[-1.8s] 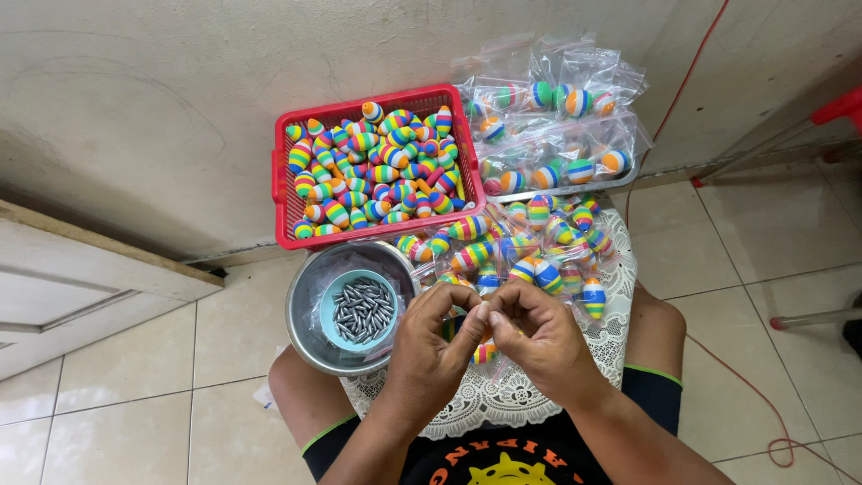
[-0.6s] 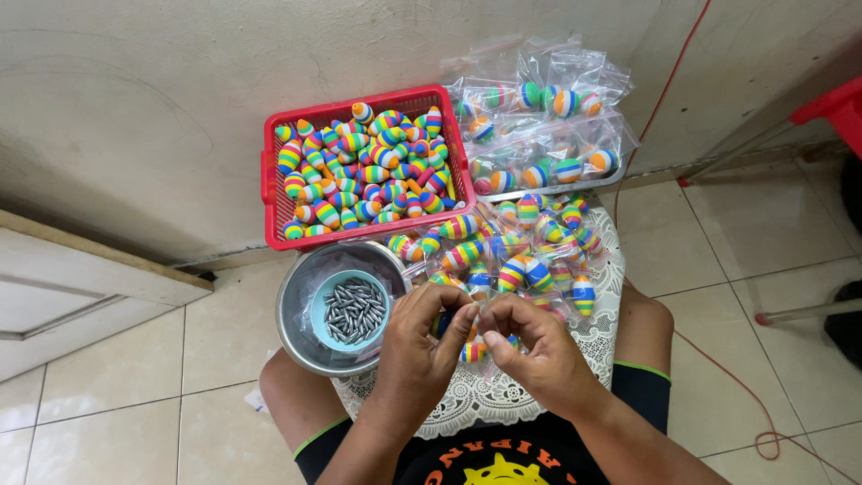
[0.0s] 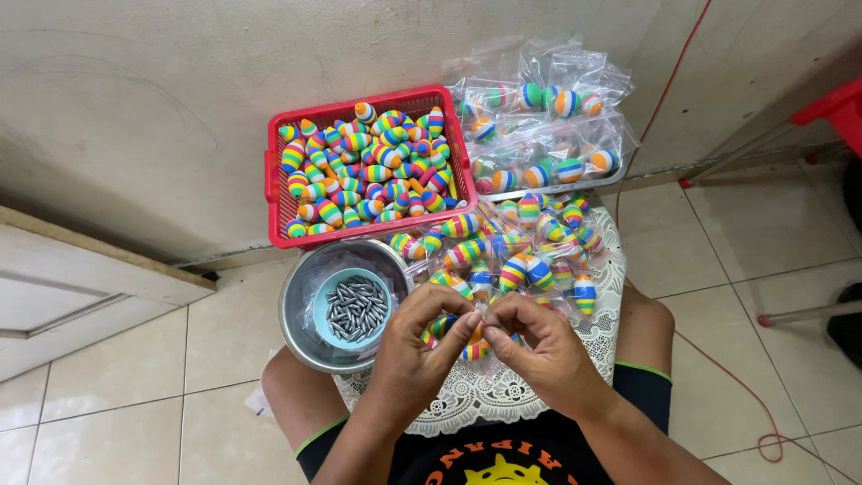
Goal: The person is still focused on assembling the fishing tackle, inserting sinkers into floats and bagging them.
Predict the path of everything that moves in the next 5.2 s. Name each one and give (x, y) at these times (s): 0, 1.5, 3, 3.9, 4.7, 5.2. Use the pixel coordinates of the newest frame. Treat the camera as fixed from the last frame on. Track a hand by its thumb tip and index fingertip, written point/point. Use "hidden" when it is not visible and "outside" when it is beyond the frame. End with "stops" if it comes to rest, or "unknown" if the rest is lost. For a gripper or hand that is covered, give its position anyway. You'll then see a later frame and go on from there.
bagged blue, white and yellow striped float: (447, 326) (450, 318) (579, 239) (528, 206) (503, 243) (503, 243)
left hand: (478, 317)/(475, 318) (483, 316)/(478, 315) (417, 292)/(421, 291) (519, 379)/(506, 374) (460, 379)/(455, 365) (460, 379)/(454, 355)
right hand: (487, 331)/(484, 330) (476, 321)/(495, 330) (615, 239)/(611, 239) (551, 210)/(555, 210) (429, 294)/(434, 291) (448, 343)/(446, 335)

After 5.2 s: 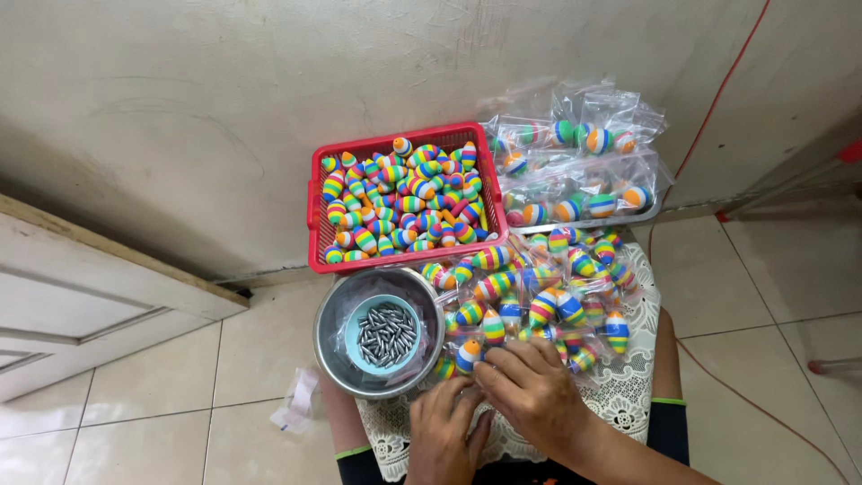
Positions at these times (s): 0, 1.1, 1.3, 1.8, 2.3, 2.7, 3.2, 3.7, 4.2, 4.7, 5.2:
bagged orange-tipped blue striped float: (467, 356) (466, 368) (468, 364) (464, 374) (470, 375) (461, 383) (465, 403) stops
left hand: (489, 413)/(484, 387) (481, 421)/(473, 392) (487, 420)/(480, 380) (475, 425)/(466, 395) (468, 429)/(463, 402) (462, 427)/(457, 417) (453, 421)/(443, 424) (478, 437)/(470, 422) (334, 347)/(331, 337) (335, 353)/(334, 337) (336, 361)/(333, 340)
right hand: (479, 375)/(477, 367) (496, 447)/(485, 430) (502, 444)/(491, 428) (510, 446)/(500, 433) (507, 443)/(496, 431) (606, 404)/(569, 390) (570, 412)/(542, 407) (562, 396)/(543, 394) (569, 385)/(551, 378) stops

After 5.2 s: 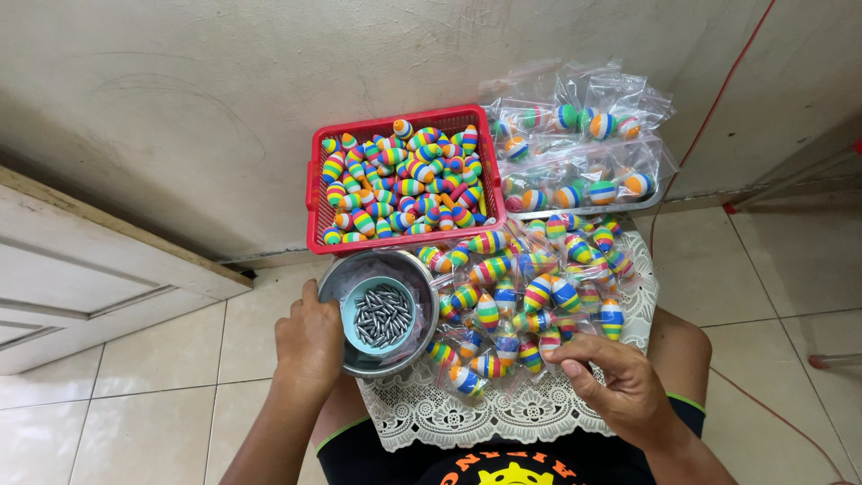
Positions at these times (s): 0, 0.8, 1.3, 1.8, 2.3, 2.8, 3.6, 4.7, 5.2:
small clear zip bag: hidden (329, 275) (373, 284) (451, 281) (499, 306) (499, 312) (480, 295) (490, 311) (494, 311)
left hand: (335, 339)/(333, 318) (317, 300)/(309, 300) (371, 307)/(365, 287) (326, 288)/(326, 285) (331, 298)/(319, 300) (331, 317)/(322, 315) (462, 316)/(465, 309) (516, 346)/(498, 286) (506, 331)/(496, 293)
right hand: (565, 364)/(549, 360) (550, 355)/(535, 350) (463, 324)/(459, 274) (468, 277)/(464, 273) (507, 305)/(503, 301) (515, 312)/(508, 311) (507, 296)/(502, 298) (499, 306)/(520, 333) (514, 328)/(523, 303)

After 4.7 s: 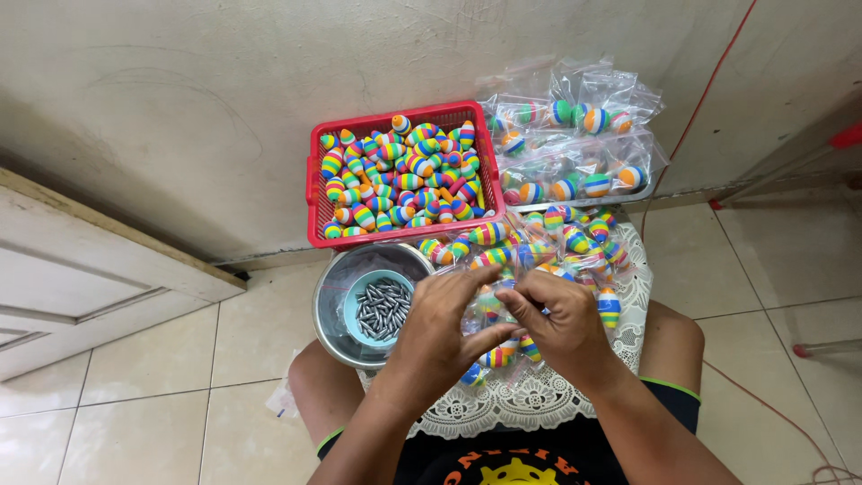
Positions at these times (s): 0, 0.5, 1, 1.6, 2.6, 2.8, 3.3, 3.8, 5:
small clear zip bag: (493, 299) (498, 299) (500, 296) (504, 303) (460, 317) (458, 333) (468, 337) (473, 337) (472, 300)
left hand: (520, 333)/(501, 275) (510, 318)/(499, 281) (481, 305)/(475, 308) (513, 315)/(507, 275) (476, 321)/(458, 300) (485, 337)/(462, 311) (497, 342)/(475, 318) (506, 347)/(479, 319) (496, 313)/(471, 273)
right hand: (503, 294)/(522, 320) (518, 314)/(526, 290) (530, 301)/(523, 304) (499, 322)/(507, 295) (468, 331)/(462, 312) (485, 286)/(479, 272) (436, 160)/(431, 144) (427, 158)/(418, 146) (566, 287)/(558, 256)

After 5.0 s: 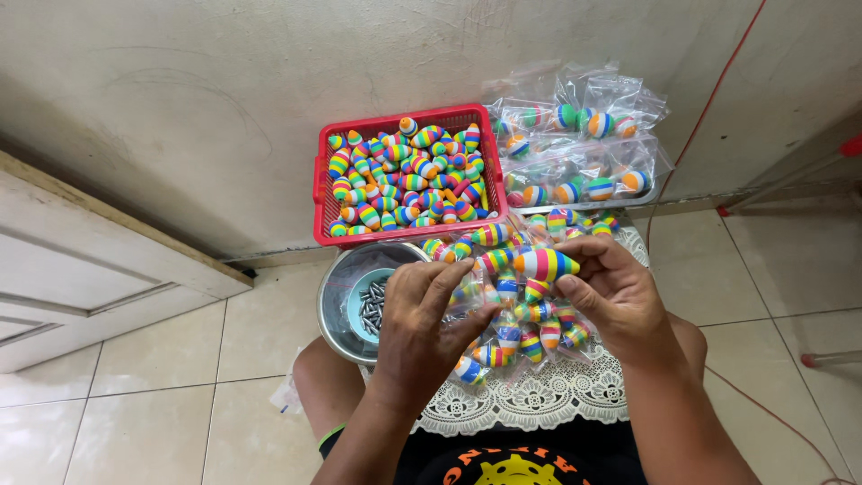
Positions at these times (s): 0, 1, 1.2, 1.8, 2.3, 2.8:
small clear zip bag: (473, 292) (487, 309) (488, 310) (507, 306) (510, 290) (495, 291)
rainbow striped float: (544, 264) (518, 295) (518, 298) (511, 303) (501, 294) (481, 292)
left hand: (496, 306)/(472, 266) (529, 318)/(504, 279) (530, 317)/(506, 277) (529, 310)/(518, 269) (523, 321)/(497, 269) (515, 306)/(501, 279)
right hand: (565, 282)/(558, 252) (548, 313)/(543, 286) (547, 312)/(539, 285) (513, 318)/(520, 291) (538, 298)/(532, 297) (525, 314)/(518, 306)

